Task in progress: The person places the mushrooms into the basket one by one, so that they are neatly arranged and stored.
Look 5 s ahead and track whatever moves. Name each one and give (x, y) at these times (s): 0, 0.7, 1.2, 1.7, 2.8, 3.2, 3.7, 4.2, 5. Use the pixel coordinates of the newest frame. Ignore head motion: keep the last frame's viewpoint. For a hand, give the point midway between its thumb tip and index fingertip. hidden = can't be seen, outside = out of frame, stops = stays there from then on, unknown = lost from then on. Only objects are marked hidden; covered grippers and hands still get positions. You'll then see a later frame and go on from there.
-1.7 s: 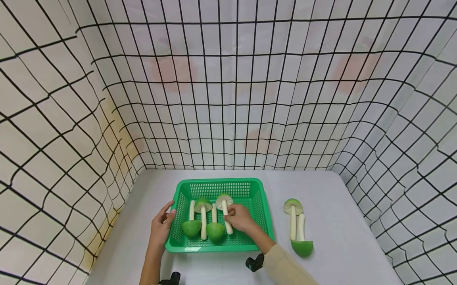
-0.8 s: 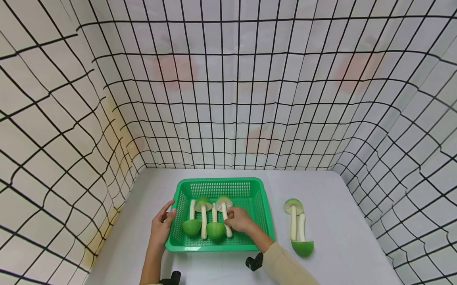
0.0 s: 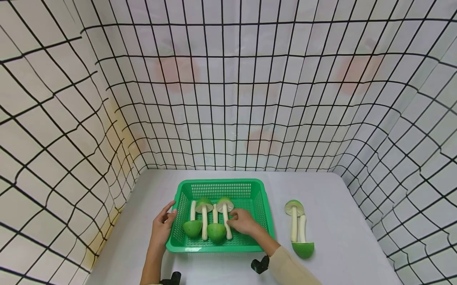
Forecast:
right hand: (232, 217) (240, 213) (246, 208) (255, 204) (282, 202) (288, 203) (297, 206) (304, 213) (305, 220)

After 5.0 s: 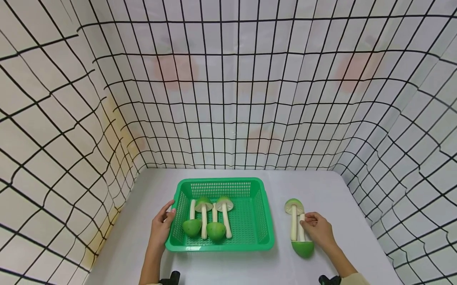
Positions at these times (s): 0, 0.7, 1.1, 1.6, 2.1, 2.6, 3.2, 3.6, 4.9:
green-capped mushroom with white stem: (302, 238) (303, 239) (305, 238) (305, 235) (304, 231) (299, 225) (296, 220) (288, 216) (258, 212)
right hand: (305, 219) (304, 221) (305, 219) (305, 214) (305, 211) (300, 205) (295, 200) (288, 195) (258, 192)

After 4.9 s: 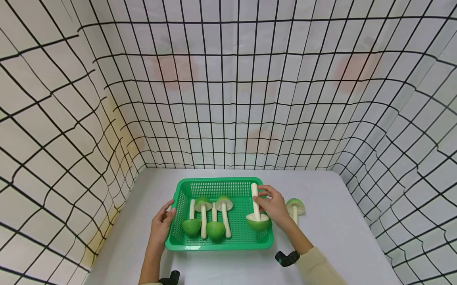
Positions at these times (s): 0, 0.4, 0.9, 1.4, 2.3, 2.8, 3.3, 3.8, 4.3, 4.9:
green-capped mushroom with white stem: (257, 211) (250, 213) (243, 218) (240, 222) stops
right hand: (257, 192) (251, 194) (244, 199) (241, 203) (239, 210) (239, 210) (242, 206) (251, 200) (266, 198) (288, 199)

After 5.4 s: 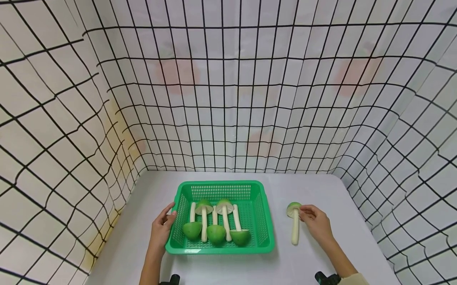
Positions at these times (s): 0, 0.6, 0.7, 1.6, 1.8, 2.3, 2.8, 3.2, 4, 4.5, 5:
green-capped mushroom with white stem: (296, 220) (296, 220) (296, 220) (296, 220) (294, 220) (294, 219) (295, 213) (292, 207) (278, 202) (260, 202) (250, 203)
right hand: (302, 209) (314, 218) (315, 220) (301, 222) (296, 222) (296, 222) (295, 215) (293, 211) (279, 206) (261, 206) (251, 206)

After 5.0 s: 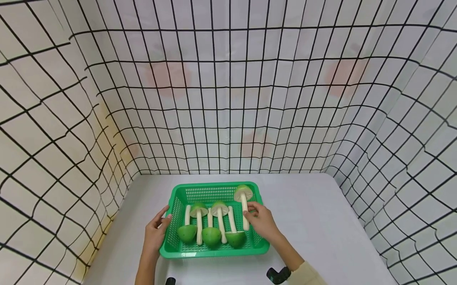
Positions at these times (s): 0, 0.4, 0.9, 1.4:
green-capped mushroom with white stem: (244, 204) (240, 206) (238, 211) (244, 215)

